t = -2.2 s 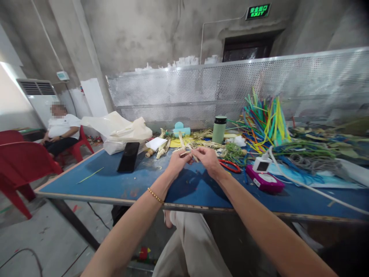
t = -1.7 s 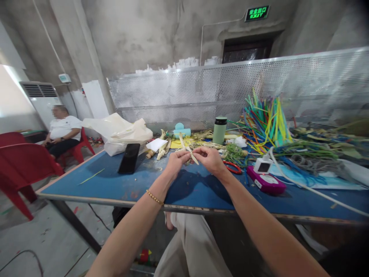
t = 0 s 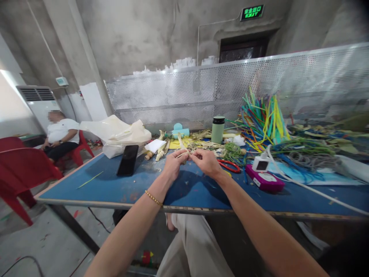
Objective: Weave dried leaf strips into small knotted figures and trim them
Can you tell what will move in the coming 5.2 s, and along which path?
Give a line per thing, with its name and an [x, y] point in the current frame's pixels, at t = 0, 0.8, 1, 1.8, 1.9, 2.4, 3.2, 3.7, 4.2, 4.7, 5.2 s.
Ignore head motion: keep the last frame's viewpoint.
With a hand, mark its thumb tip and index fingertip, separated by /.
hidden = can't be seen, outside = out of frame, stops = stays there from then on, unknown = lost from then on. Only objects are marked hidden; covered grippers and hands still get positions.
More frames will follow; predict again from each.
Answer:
knotted dried leaf figure: [189, 155] [188, 157] [189, 154] [190, 158] [190, 158] [194, 162] [194, 163] [196, 164] [187, 157] [189, 157] [192, 151]
left hand: [190, 154]/[190, 153] [190, 154]/[188, 153] [190, 154]/[189, 152] [192, 158]/[189, 159] [192, 158]/[189, 159] [196, 160]/[193, 161] [197, 163]/[194, 164] [198, 163]/[197, 163] [190, 155]/[188, 154] [191, 155]/[190, 155] [158, 144]/[160, 144]
right hand: [189, 156]/[192, 161] [191, 154]/[194, 163] [197, 148]/[197, 153] [193, 157]/[192, 160] [193, 158]/[192, 160] [193, 155]/[194, 159] [190, 154]/[195, 160] [197, 148]/[199, 151] [190, 157]/[196, 164] [190, 158]/[195, 164] [194, 154]/[198, 160]

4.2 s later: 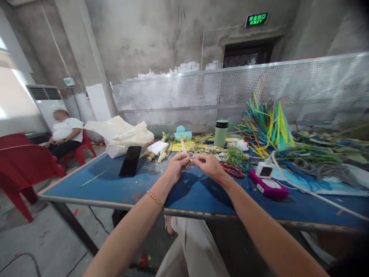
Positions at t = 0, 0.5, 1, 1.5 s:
knotted dried leaf figure: [190, 160] [191, 160] [195, 154] [195, 155]
left hand: [193, 159]/[191, 157] [194, 158]/[192, 158] [161, 146]/[162, 146] [157, 150]/[155, 147]

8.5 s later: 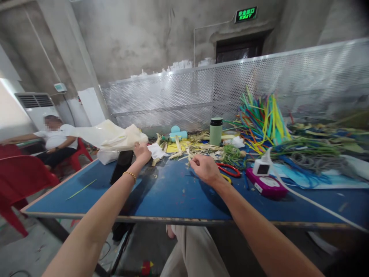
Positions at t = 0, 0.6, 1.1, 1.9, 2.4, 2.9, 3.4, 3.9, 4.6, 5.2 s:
knotted dried leaf figure: [190, 158] [187, 145] [183, 149] [190, 157] [188, 156] [206, 174] [194, 173] [191, 173] stops
wide dried leaf strip: hidden hidden hidden hidden hidden hidden hidden [215, 154] [181, 147] [175, 149]
left hand: [153, 150]/[151, 145] [189, 147]/[190, 146] [186, 148]/[186, 150] [191, 157]/[190, 158] [192, 158]/[191, 161] [203, 179]/[206, 183] [193, 174]/[192, 176] [193, 164]/[189, 167] [184, 144]/[185, 149] [170, 138]/[174, 141]
right hand: [193, 161]/[195, 167] [189, 150]/[191, 156] [186, 150]/[191, 153] [184, 150]/[189, 155] [186, 149]/[190, 156] [201, 140]/[204, 144] [213, 134]/[211, 137] [214, 152]/[214, 149] [181, 141]/[182, 143] [182, 152]/[185, 154]

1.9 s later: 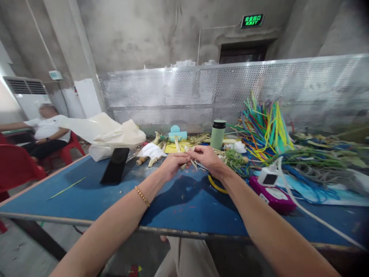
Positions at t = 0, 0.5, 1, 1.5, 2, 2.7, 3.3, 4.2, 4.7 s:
knotted dried leaf figure: [191, 160] [189, 159] [207, 180] [193, 177] [190, 177] stops
wide dried leaf strip: hidden hidden hidden hidden [215, 158] [181, 148] [175, 150] [181, 154] [175, 153]
left hand: [192, 161]/[191, 161] [193, 162]/[192, 165] [203, 186]/[206, 190] [192, 179]/[191, 180] [193, 167]/[188, 170] [186, 146]/[186, 152] [170, 138]/[174, 141] [182, 155]/[179, 160] [176, 152]/[176, 153]
right hand: [185, 152]/[190, 158] [187, 152]/[191, 159] [203, 143]/[206, 147] [216, 136]/[213, 140] [214, 155]/[214, 152] [183, 142]/[184, 145] [182, 154]/[185, 157] [201, 149]/[200, 152] [216, 179]/[212, 171]

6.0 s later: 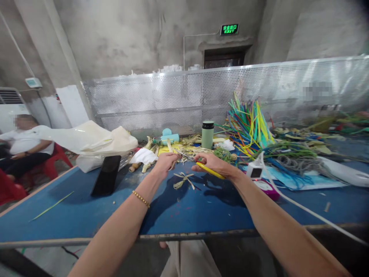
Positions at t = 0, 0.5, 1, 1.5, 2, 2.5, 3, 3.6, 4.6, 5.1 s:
wide dried leaf strip: [178, 159] [174, 160] [177, 158] [183, 146] [185, 152] [180, 160] [177, 158] [179, 160] [181, 162] [183, 160]
left hand: [180, 157]/[182, 158] [181, 155]/[181, 156] [177, 149]/[175, 151] [177, 145]/[179, 155] [186, 161]/[184, 163] [181, 155]/[177, 159] [178, 153]/[175, 157] [181, 154]/[177, 159] [186, 158]/[180, 163] [188, 159]/[182, 162]
right hand: [192, 171]/[195, 163] [199, 160]/[204, 159] [197, 157]/[200, 161] [178, 147]/[184, 154] [182, 146]/[185, 152] [178, 154]/[182, 155] [175, 154]/[180, 155] [176, 154]/[181, 153] [179, 152]/[181, 151] [181, 145]/[184, 154]

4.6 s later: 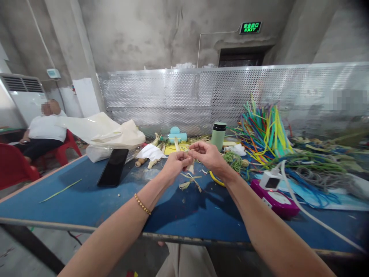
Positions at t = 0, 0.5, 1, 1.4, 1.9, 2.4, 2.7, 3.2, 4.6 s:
wide dried leaf strip: [190, 162] [192, 161] [186, 161] [183, 160] [175, 156] [179, 158] [179, 159] [186, 160] [185, 148]
yellow-handled scissors: [214, 177] [214, 177] [218, 176] [218, 170] [210, 163] [209, 164] [210, 162] [214, 173] [212, 176]
left hand: [197, 159]/[189, 163] [198, 160]/[192, 163] [189, 161]/[187, 164] [186, 158]/[185, 161] [178, 151]/[177, 154] [183, 154]/[183, 157] [184, 155]/[183, 158] [191, 155]/[187, 156] [188, 154]/[186, 154]
right hand: [189, 152]/[191, 151] [191, 145]/[194, 155] [222, 174]/[221, 171] [220, 171]/[216, 165] [198, 162]/[200, 157] [196, 163]/[198, 160] [201, 158]/[206, 158] [203, 154]/[204, 154] [188, 156]/[187, 158]

